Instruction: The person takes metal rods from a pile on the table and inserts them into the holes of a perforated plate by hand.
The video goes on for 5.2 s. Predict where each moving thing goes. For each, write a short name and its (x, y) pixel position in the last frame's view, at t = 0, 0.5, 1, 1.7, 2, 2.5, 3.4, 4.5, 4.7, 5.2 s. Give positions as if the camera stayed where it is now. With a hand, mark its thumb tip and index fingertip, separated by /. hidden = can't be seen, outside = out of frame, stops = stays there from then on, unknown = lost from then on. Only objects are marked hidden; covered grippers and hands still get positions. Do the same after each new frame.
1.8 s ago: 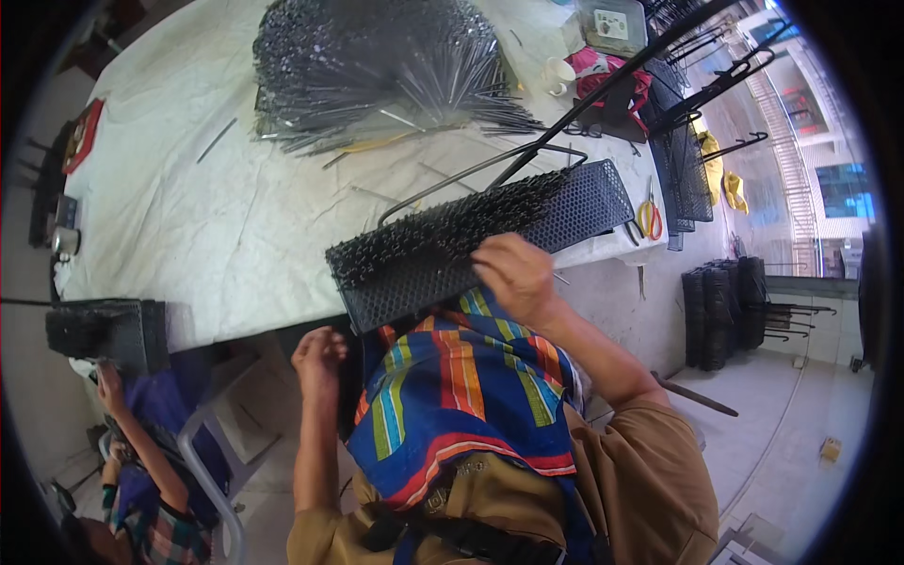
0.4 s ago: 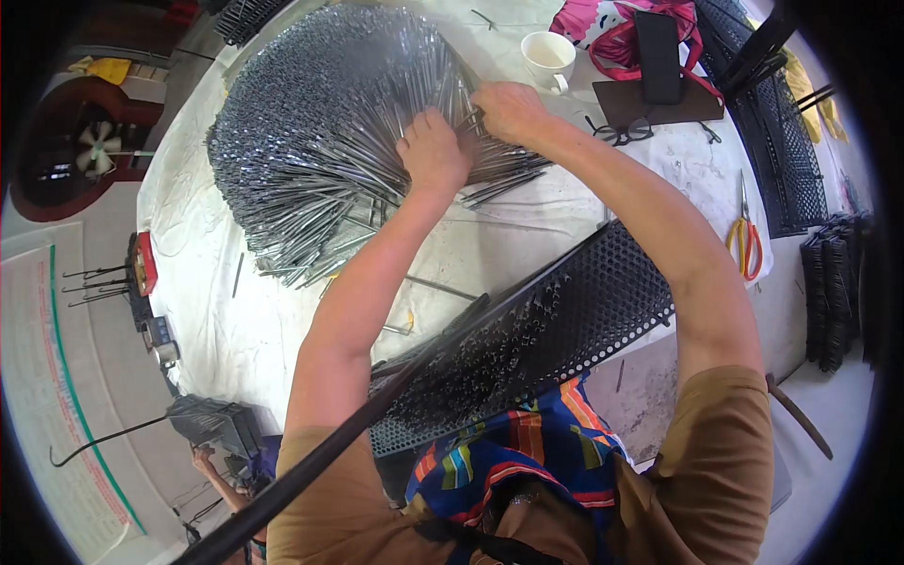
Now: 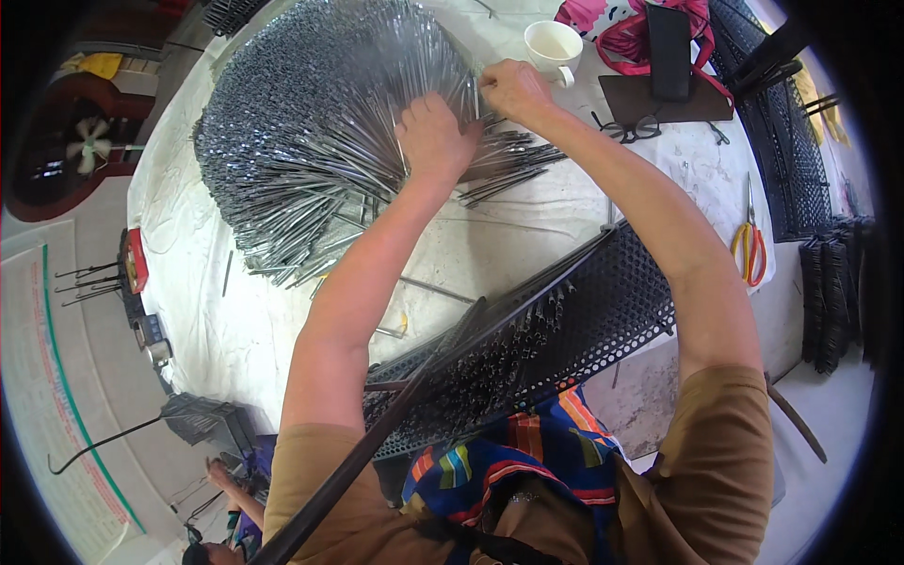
bundle of metal rods: hidden hidden hidden (495, 134) (505, 144) (513, 156) (439, 104) (259, 337) (270, 352) (288, 374)
left hand: (472, 127)/(438, 105) (483, 123)/(438, 106) (495, 126)/(452, 107) (486, 169)/(467, 108) (487, 187)/(478, 116) (493, 188)/(496, 136) (446, 125)/(435, 118) (272, 341)/(261, 335) (297, 347)/(277, 346) (306, 359)/(292, 360)
right hand: (488, 89)/(487, 85) (438, 53)/(456, 54) (463, 70)/(481, 73) (516, 104)/(527, 112) (545, 128)/(545, 120) (559, 159)/(553, 151) (572, 118)/(571, 122) (225, 333)/(246, 329) (234, 330)/(251, 350) (241, 360)/(265, 371)

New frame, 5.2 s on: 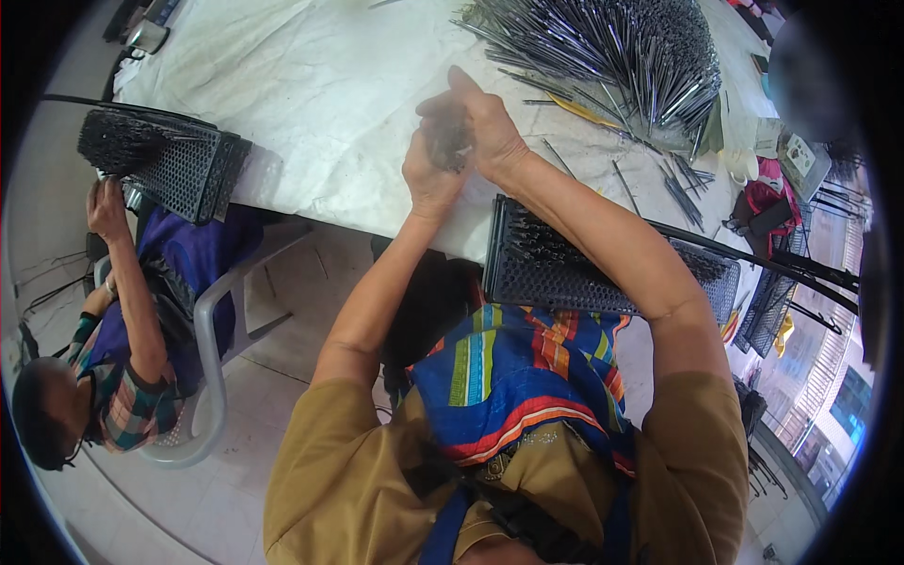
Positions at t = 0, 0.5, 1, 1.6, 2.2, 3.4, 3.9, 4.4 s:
bundle of metal rods: (446, 138) (404, 141) (518, 396) (519, 329) (515, 323) (509, 321) stops
thin metal rod: hidden hidden hidden (549, 317) (545, 322) (591, 284) (581, 279) hidden
left hand: (463, 143)/(445, 130) (443, 153)/(430, 134) (536, 424)/(539, 390) (536, 353)/(538, 338) (530, 349)/(533, 331) (522, 350)/(525, 336) stops
right hand: (454, 71)/(422, 110) (480, 67)/(459, 79) (504, 397)/(497, 359) (550, 317)/(549, 316) (544, 315)/(549, 307) (604, 287)/(612, 281) (585, 285)/(595, 279) (576, 282)/(581, 273)

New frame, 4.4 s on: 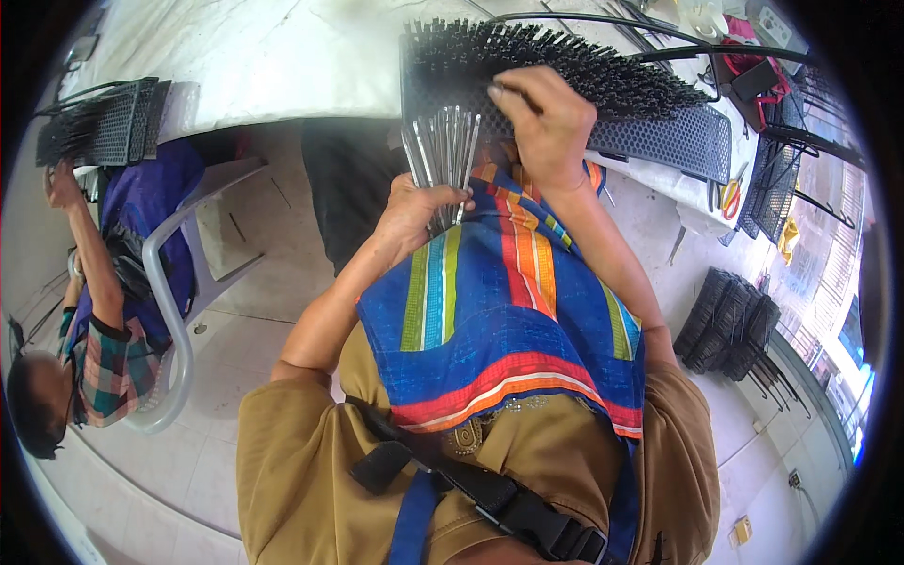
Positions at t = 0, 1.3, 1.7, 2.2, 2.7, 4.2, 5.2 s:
thin metal rod: hidden (466, 157) (499, 130) (513, 68) hidden hidden hidden
thin metal rod: hidden hidden hidden hidden hidden (543, 97) (506, 63)
right hand: (499, 91)/(503, 79) (482, 89)/(478, 66) (513, 97)/(516, 81) (529, 62)/(535, 47) (494, 117)/(501, 90) (560, 91)/(563, 83) (514, 61)/(519, 52)

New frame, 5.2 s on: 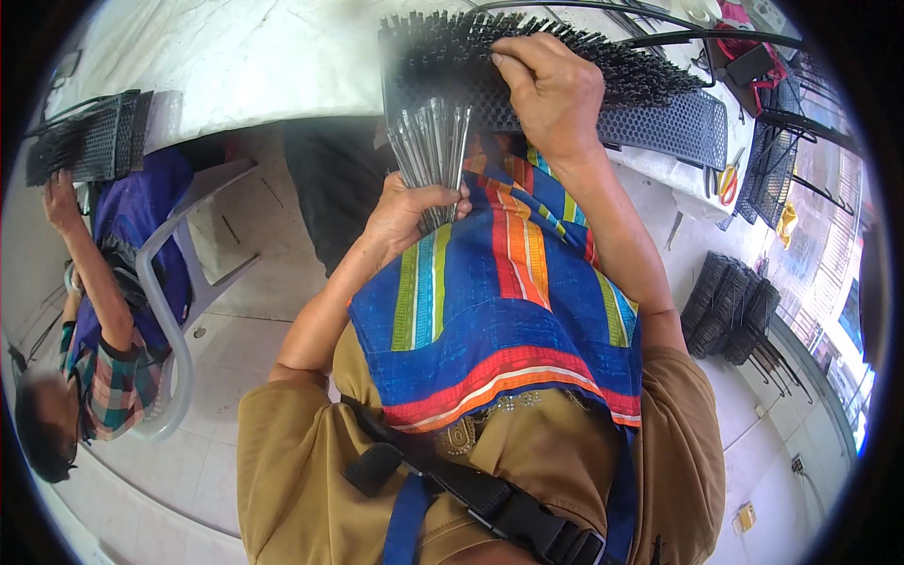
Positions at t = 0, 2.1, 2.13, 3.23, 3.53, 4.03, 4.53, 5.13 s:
bundle of metal rods: (432, 160) (430, 155) (430, 156) (425, 169) (395, 173) (396, 170) (407, 169) (417, 171)
thin metal rod: hidden hidden hidden (466, 155) (465, 103) (396, 66) hidden hidden
left hand: (456, 198)/(460, 181) (451, 189)/(455, 172) (451, 189)/(455, 173) (449, 204)/(454, 178) (425, 193)/(426, 180) (425, 190)/(427, 178) (437, 195)/(438, 177) (444, 192)/(450, 176)
right hand: (497, 53)/(501, 43) (507, 147)/(506, 129) (508, 144)/(508, 127) (456, 143)/(457, 137) (465, 88)/(479, 54) (400, 73)/(400, 56) (423, 142)/(446, 115) (447, 151)/(442, 128)

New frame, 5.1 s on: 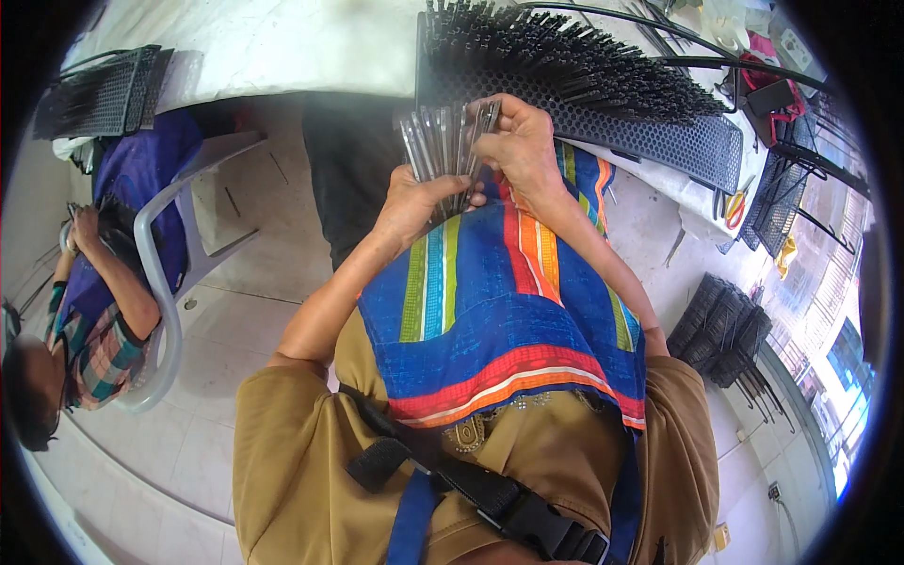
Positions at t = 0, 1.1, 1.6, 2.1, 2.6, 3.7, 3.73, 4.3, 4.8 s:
bundle of metal rods: (441, 158) (443, 160) (435, 157) (408, 148) (439, 143) (444, 161) (444, 162) (440, 160) (427, 160)
thin metal rod: hidden hidden hidden hidden hidden hidden hidden (483, 146) (517, 109)
left hand: (466, 182)/(473, 167) (468, 180)/(476, 167) (466, 178)/(469, 158) (447, 166)/(447, 150) (457, 148)/(470, 142) (467, 191)/(472, 173) (468, 193)/(473, 174) (465, 191)/(471, 172) (454, 184)/(458, 172)
right hand: (474, 142)/(471, 119) (470, 141)/(475, 138) (475, 146)/(473, 131) (487, 142)/(490, 132) (482, 197)/(470, 181) (475, 137)/(481, 128) (474, 140)/(481, 132) (476, 141)/(479, 134) (533, 99)/(534, 90)

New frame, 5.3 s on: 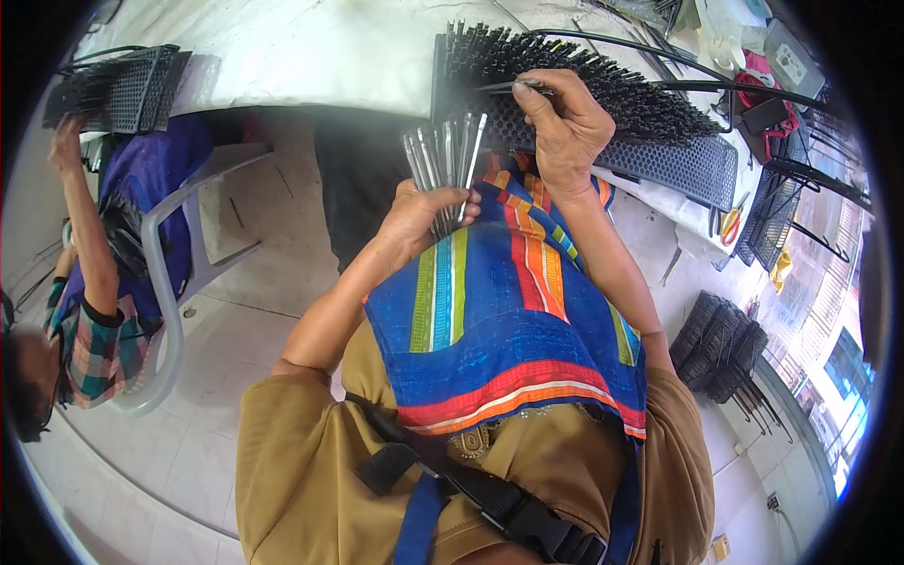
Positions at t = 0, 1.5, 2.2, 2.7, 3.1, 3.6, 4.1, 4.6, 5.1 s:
thin metal rod: hidden hidden (501, 183) (525, 95) (510, 76) (508, 78) hidden hidden hidden
thin metal rod: hidden hidden hidden hidden hidden hidden (484, 151) (522, 137) (543, 86)
left hand: (466, 195)/(469, 184) (471, 197)/(477, 184) (484, 213)/(490, 192) (473, 196)/(478, 187) (475, 196)/(479, 184) (474, 196)/(478, 185) (478, 200)/(481, 185) (474, 189)/(478, 182) (477, 198)/(484, 188)
right hand: (517, 90)/(522, 79) (523, 160)/(525, 152) (500, 160)/(501, 157) (533, 97)/(541, 87) (517, 77)/(521, 66) (513, 80)/(520, 68) (508, 95)/(517, 82) (527, 120)/(529, 114) (549, 89)/(557, 80)

